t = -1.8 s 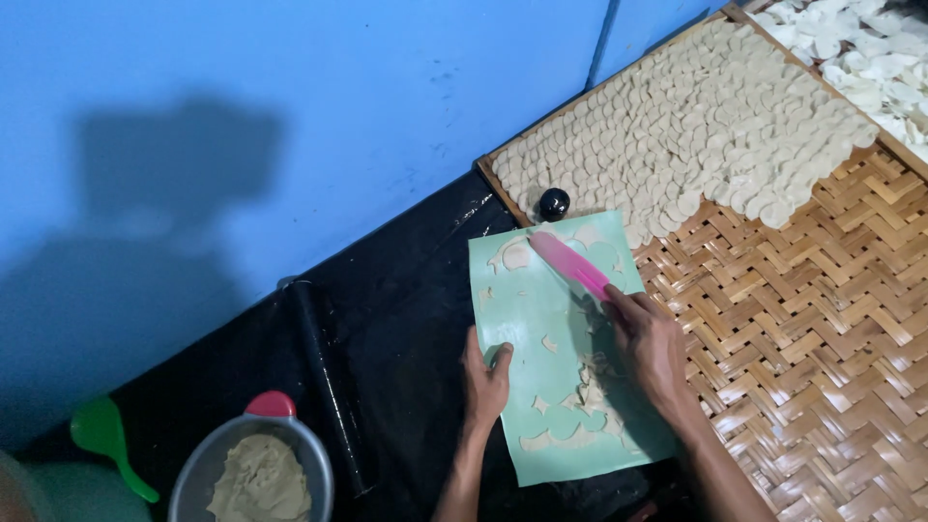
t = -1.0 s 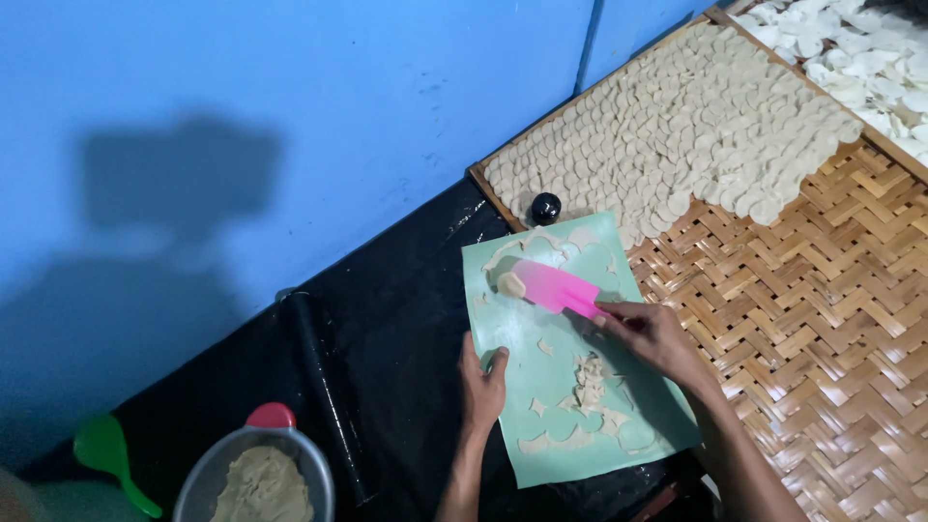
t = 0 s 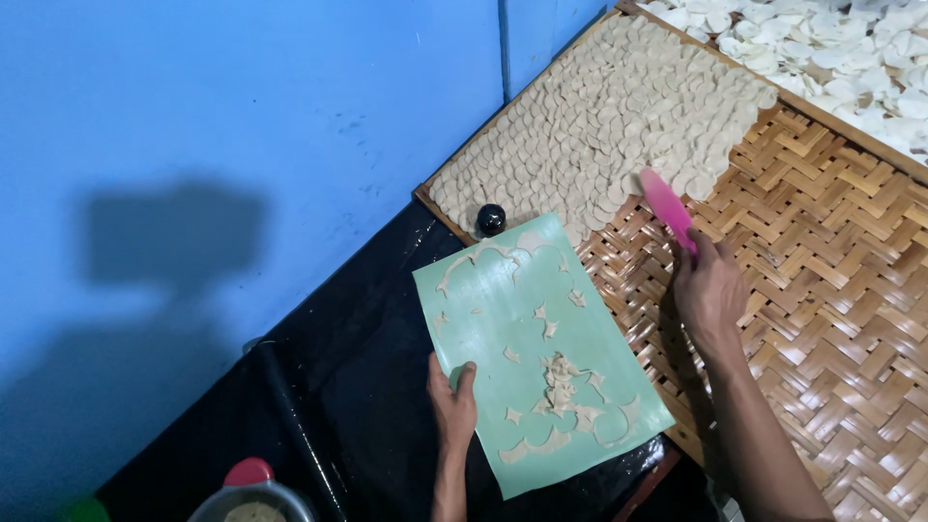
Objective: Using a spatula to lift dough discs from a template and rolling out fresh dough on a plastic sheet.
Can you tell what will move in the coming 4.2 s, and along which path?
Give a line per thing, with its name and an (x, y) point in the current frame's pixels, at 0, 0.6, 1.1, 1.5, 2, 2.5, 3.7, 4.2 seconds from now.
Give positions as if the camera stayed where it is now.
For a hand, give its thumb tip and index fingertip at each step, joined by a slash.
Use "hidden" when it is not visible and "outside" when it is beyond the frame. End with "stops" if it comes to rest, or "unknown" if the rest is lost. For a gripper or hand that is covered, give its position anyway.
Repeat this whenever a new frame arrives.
pink spatula: (671, 213) (554, 312) (504, 306) (519, 322) (518, 315) (536, 334) (438, 291) (388, 344)
green plastic sheet: (534, 352) (444, 394) (436, 398) (442, 399) (441, 402) (435, 404) (429, 404) (426, 399)
left hand: (470, 364)/(457, 346) (374, 411)/(347, 388) outside/(352, 521) outside outside outside outside outside/(382, 517)
right hand: (686, 247)/(694, 232) (588, 350)/(587, 326) (542, 343)/(531, 316) (554, 364)/(547, 337) (553, 367)/(544, 335) (571, 382)/(570, 353) (475, 317)/(462, 295) (434, 371)/(420, 347)

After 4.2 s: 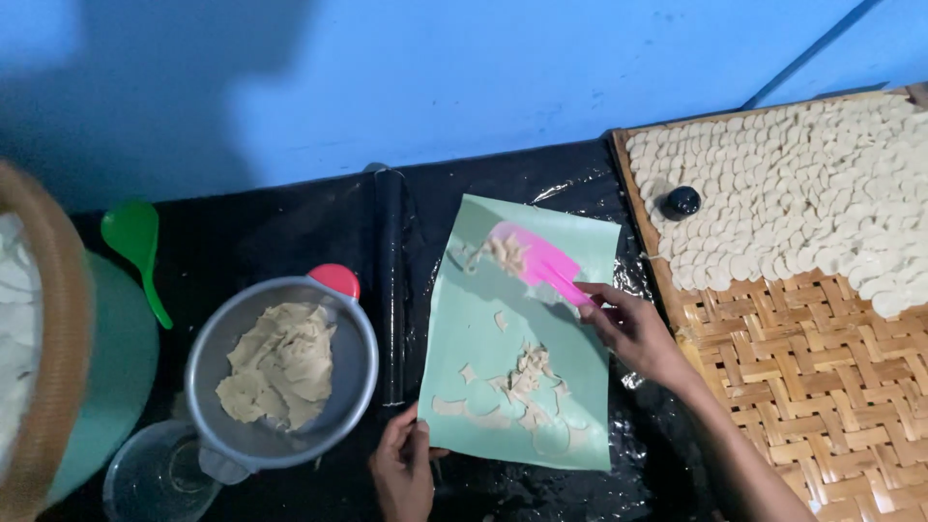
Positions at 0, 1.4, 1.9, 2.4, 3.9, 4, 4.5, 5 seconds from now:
pink spatula: (548, 267) (557, 282) (563, 279) (531, 307) (532, 298) (532, 303) (559, 246) (552, 254)
right hand: (580, 318)/(573, 289) (585, 323)/(595, 305) (571, 337)/(581, 318) (554, 350)/(564, 328) (553, 340)/(564, 318) (565, 349)/(565, 326) (585, 285)/(586, 268) (593, 289)/(586, 274)

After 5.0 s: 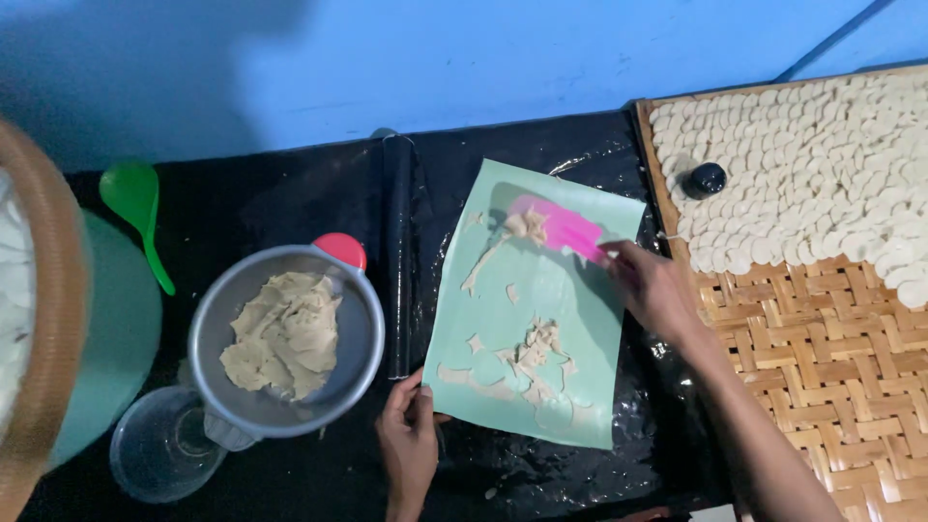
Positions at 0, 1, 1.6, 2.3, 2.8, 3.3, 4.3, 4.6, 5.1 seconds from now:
pink spatula: (568, 232) (569, 348) (633, 395) (598, 354) (641, 392) (507, 371) (557, 337) (565, 384) (568, 337)
green plastic sheet: (531, 304) (536, 282) (535, 273) (538, 274) (540, 275) (538, 276) (534, 279) (538, 276) (540, 284)
clump of dough scraps: (536, 347) (525, 341) (476, 324) (476, 324) (476, 324) (472, 321) (493, 308) (500, 321) (512, 273)
left hand: (427, 385)/(431, 369) (440, 377)/(441, 357) (443, 382)/(444, 361) (449, 389)/(450, 366) (447, 388)/(448, 365) (449, 389)/(451, 365) stops
right hand: (610, 270)/(603, 255) (626, 398)/(617, 365) (657, 458)/(660, 432) (669, 426)/(651, 372) (708, 439)/(682, 390) (578, 406)/(530, 355) (634, 384)/(595, 335) (635, 434)/(594, 381) (596, 383)/(588, 358)

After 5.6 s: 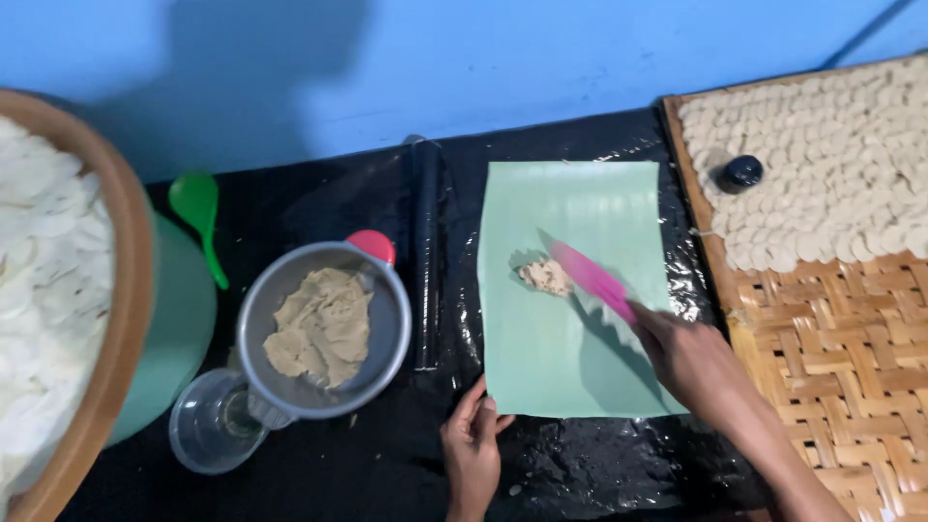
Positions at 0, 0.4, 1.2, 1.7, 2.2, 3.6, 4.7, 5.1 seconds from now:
pink spatula: (594, 281) (587, 278) (602, 331) (652, 302) (696, 274) stops
black rolling pin: (426, 254) (426, 254) (422, 253) (439, 248) (558, 326) (555, 332) (538, 303) (552, 333)
clump of dough scraps: (545, 276) (545, 296) (557, 327) stops
left hand: (488, 397)/(491, 373) (491, 398)/(493, 374) (467, 333)/(431, 295) (467, 302)/(408, 269) (498, 359)/(518, 312) (514, 356)/(530, 313) (532, 324)/(524, 279) (556, 358)/(516, 299)
right hand: (643, 327)/(635, 298) (651, 338)/(629, 295) (683, 393)/(644, 340) (699, 390)/(687, 340) (699, 318)/(716, 278) (594, 323)/(600, 282) (564, 227)/(580, 189) (582, 279)/(588, 237)

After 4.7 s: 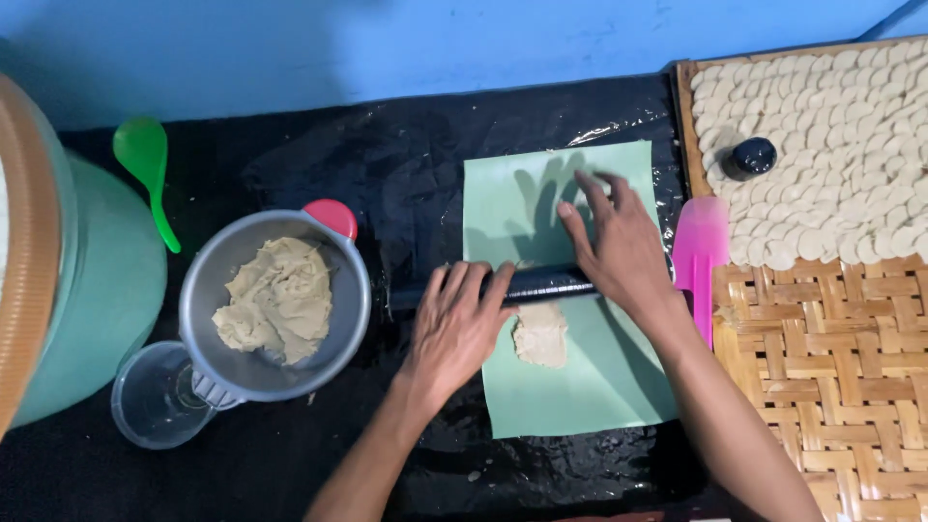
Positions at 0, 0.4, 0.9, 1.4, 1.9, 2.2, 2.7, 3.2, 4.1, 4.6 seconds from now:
black rolling pin: (525, 286) (537, 318) (543, 368) (537, 379) (529, 337) (536, 298) (530, 371) (531, 394) (533, 247) (524, 287)
left hand: (514, 312)/(509, 263) (537, 351)/(498, 284) (516, 430)/(511, 381) (490, 402)/(500, 357) (514, 323)/(479, 271) (514, 244)/(476, 187) (502, 404)/(483, 347) (495, 424)/(490, 382) (516, 197)/(478, 140) (512, 295)/(497, 261)
right hand: (560, 207)/(583, 165) (574, 267)/(586, 221) (587, 406)/(615, 342) (568, 445)/(565, 415) (558, 327)/(565, 276) (558, 247)/(581, 193) (567, 412)/(592, 357) (584, 416)/(603, 371) (574, 176)/(597, 123) (530, 213)/(573, 147)

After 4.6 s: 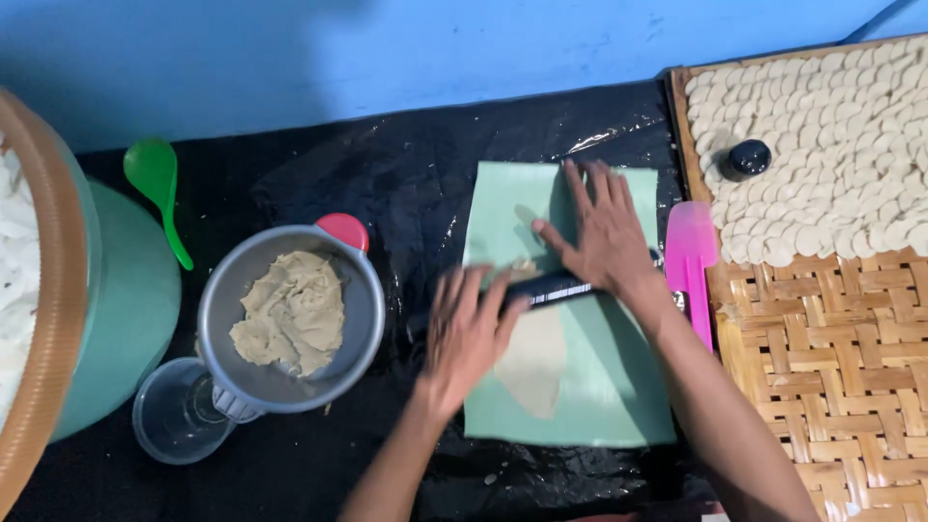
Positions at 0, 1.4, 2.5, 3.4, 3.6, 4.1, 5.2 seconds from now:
black rolling pin: (534, 294) (538, 334) (546, 374) (539, 316) (536, 298) (539, 310) (546, 324)
left hand: (523, 303)/(507, 271) (500, 360)/(506, 313) (507, 398)/(506, 358) (485, 350)/(501, 304) (499, 327)/(499, 276) (515, 317)/(490, 261) (516, 346)/(497, 292)
right hand: (536, 223)/(574, 159) (586, 315)/(598, 269) (592, 388)/(619, 328) (577, 323)/(602, 271) (578, 292)/(610, 238) (568, 288)/(591, 232) (580, 401)/(560, 343)

